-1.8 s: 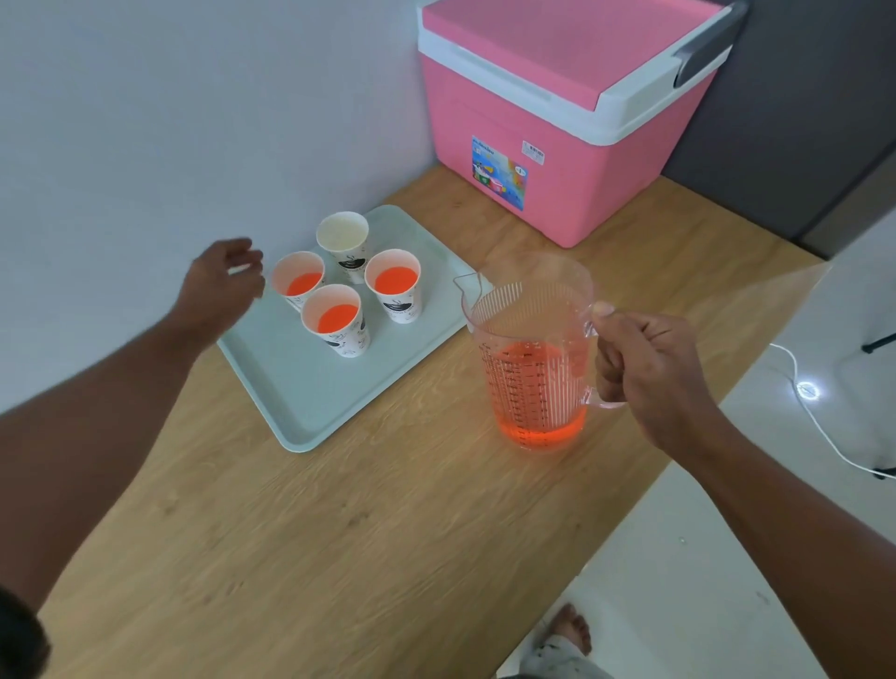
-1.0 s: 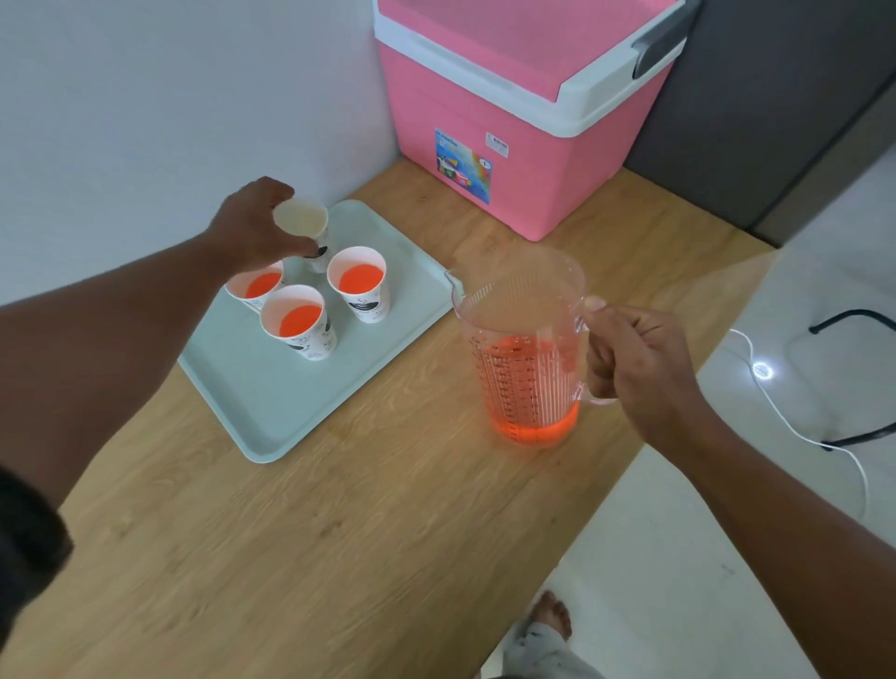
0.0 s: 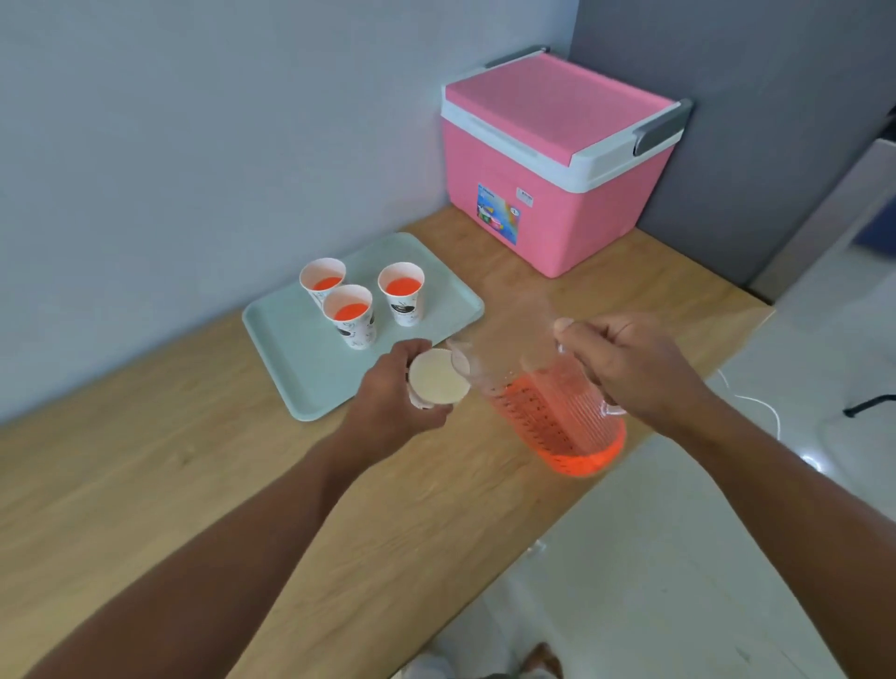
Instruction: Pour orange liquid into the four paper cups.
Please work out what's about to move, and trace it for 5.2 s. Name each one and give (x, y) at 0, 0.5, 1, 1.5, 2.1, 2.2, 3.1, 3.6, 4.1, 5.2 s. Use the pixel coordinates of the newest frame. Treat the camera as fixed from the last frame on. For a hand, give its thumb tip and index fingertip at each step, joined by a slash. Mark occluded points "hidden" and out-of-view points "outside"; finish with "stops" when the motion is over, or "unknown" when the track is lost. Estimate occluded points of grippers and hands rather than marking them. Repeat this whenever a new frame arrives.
clear plastic measuring jug: (543, 389) (558, 430) (561, 422) (555, 417) (559, 422) (568, 426) (576, 374) (553, 358) (529, 345) (558, 366)
white printed paper cup: (437, 381) (447, 417) (439, 422) (425, 421) (436, 419) (445, 416) (443, 262) (370, 232) (373, 256) (367, 259)
left hand: (450, 414)/(428, 350) (464, 453)/(439, 385) (453, 456)/(427, 389) (443, 453)/(415, 391) (455, 452)/(428, 388) (465, 451)/(436, 386) (463, 275)/(430, 223) (380, 241)/(366, 206) (382, 275)/(369, 241) (459, 340)/(478, 311)
right hand: (558, 324)/(598, 377) (504, 362)/(580, 383) (481, 349)/(553, 367) (466, 343)/(539, 355) (481, 339)/(549, 358) (495, 336)/(559, 358) (645, 319)/(669, 371) (610, 312)/(630, 351) (580, 296)/(609, 337) (629, 333)/(653, 376)

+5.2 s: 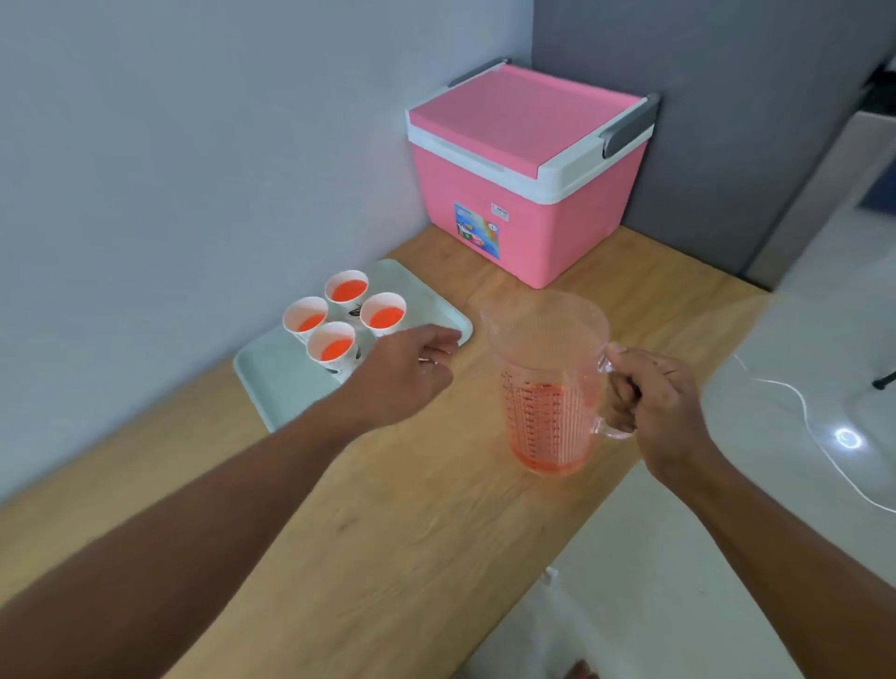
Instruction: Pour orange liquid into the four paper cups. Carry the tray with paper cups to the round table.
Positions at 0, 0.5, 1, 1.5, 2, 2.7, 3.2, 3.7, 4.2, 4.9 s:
clear plastic measuring jug: (549, 385) (618, 386) (628, 314) (633, 268) (633, 255) (636, 248) stops
left hand: (439, 374)/(456, 341) (602, 430)/(626, 372) (616, 331)/(622, 294) (619, 273)/(631, 244) (634, 251)/(632, 237) (568, 337)/(561, 313) (369, 489)/(366, 468) (290, 468)/(280, 462) (294, 448)/(272, 444) (303, 455)/(276, 445)
right hand: (611, 350)/(639, 397) (717, 356)/(740, 406) (720, 274)/(725, 319) (707, 219)/(726, 244) (692, 209)/(715, 219) (754, 221)/(747, 232) (605, 335)/(607, 353) (487, 315)/(495, 322) (456, 314)/(454, 308) (460, 315)/(449, 302)

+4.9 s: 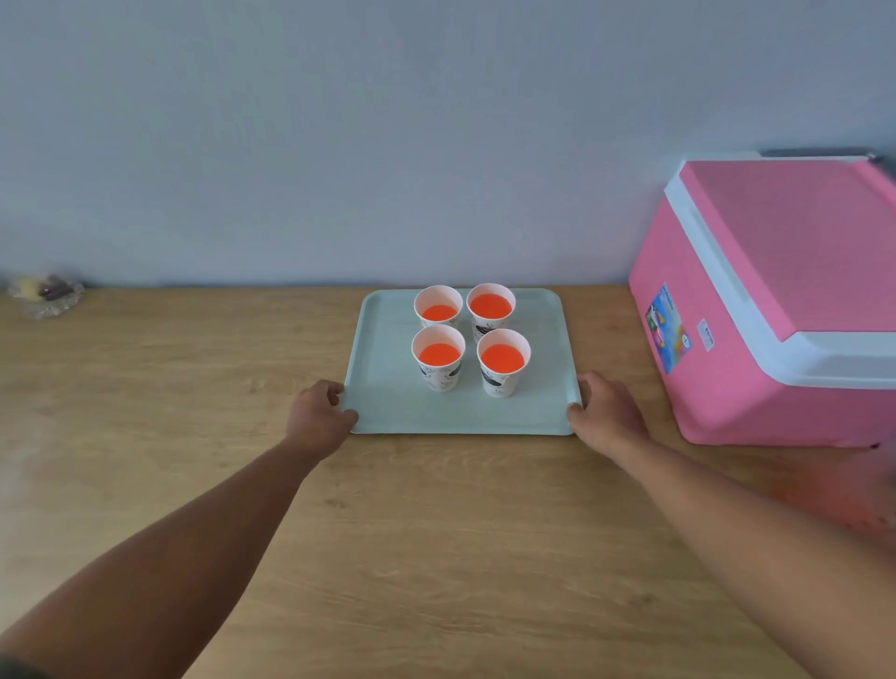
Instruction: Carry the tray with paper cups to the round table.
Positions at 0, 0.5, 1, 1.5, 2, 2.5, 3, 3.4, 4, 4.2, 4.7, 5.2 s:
pale green tray: (461, 361) (461, 359) (461, 359) (461, 359) (462, 364) (460, 390) (460, 436) (484, 514) outside outside hidden hidden
white printed paper cup: (490, 308) (491, 307) (491, 307) (491, 307) (491, 310) (489, 331) (506, 377) (559, 457) outside outside hidden hidden
white printed paper cup: (438, 307) (438, 307) (438, 307) (438, 307) (439, 311) (434, 333) (442, 370) (483, 433) outside outside hidden hidden
white printed paper cup: (440, 357) (439, 356) (439, 358) (438, 359) (440, 364) (433, 387) (439, 422) (468, 479) outside outside outside hidden
white printed paper cup: (503, 361) (500, 359) (497, 358) (496, 359) (497, 363) (495, 385) (508, 431) (547, 513) outside outside outside hidden
left hand: (349, 416)/(339, 389) (456, 380)/(421, 350) (447, 386)/(413, 355) (346, 386)/(336, 370) (344, 394)/(357, 370) (334, 422)/(346, 394) (327, 441)/(341, 411) (346, 467)/(368, 440) (483, 627)/(515, 600) outside outside outside
right hand: (574, 402)/(575, 380) (485, 385)/(512, 371) (485, 388)/(514, 364) (565, 380)/(575, 365) (565, 383)/(559, 352) (567, 411)/(558, 377) (589, 480)/(582, 430) (633, 614)/(635, 542) outside outside unknown

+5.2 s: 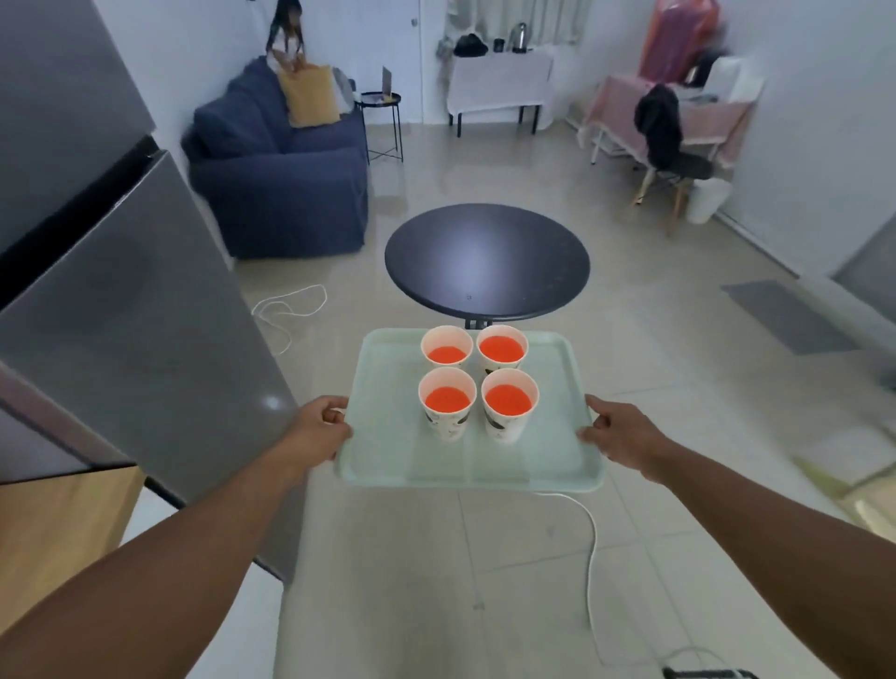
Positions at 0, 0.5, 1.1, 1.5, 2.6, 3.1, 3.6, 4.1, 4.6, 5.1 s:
pale green tray: (469, 409) (499, 323) (492, 265) (480, 241) stops
white printed paper cup: (501, 349) (529, 278) (513, 231) (500, 213) (503, 220) stops
white printed paper cup: (447, 349) (485, 271) (480, 227) (471, 209) (478, 216) stops
white printed paper cup: (448, 402) (481, 317) (478, 262) (467, 240) (473, 241) stops
white printed paper cup: (508, 403) (531, 326) (515, 270) (500, 249) (502, 250) (501, 250) (502, 253) (502, 253) (502, 243) (502, 243)
left hand: (344, 435)/(352, 409) (400, 333)/(407, 315) (417, 275)/(420, 262) (413, 250)/(418, 239) (428, 248)/(430, 241) (428, 248)/(432, 241) (430, 247)/(434, 240) (430, 249)/(429, 247) (432, 242)/(431, 240) (436, 235)/(435, 232)
right hand: (582, 434)/(574, 396) (590, 348)/(590, 321) (561, 279)/(560, 262) (539, 259)/(538, 244) (536, 255)/(538, 246) (533, 255)/(535, 249) (534, 258)/(539, 252) (534, 260)/(543, 256) (532, 256)/(536, 254) (527, 241)/(532, 243)

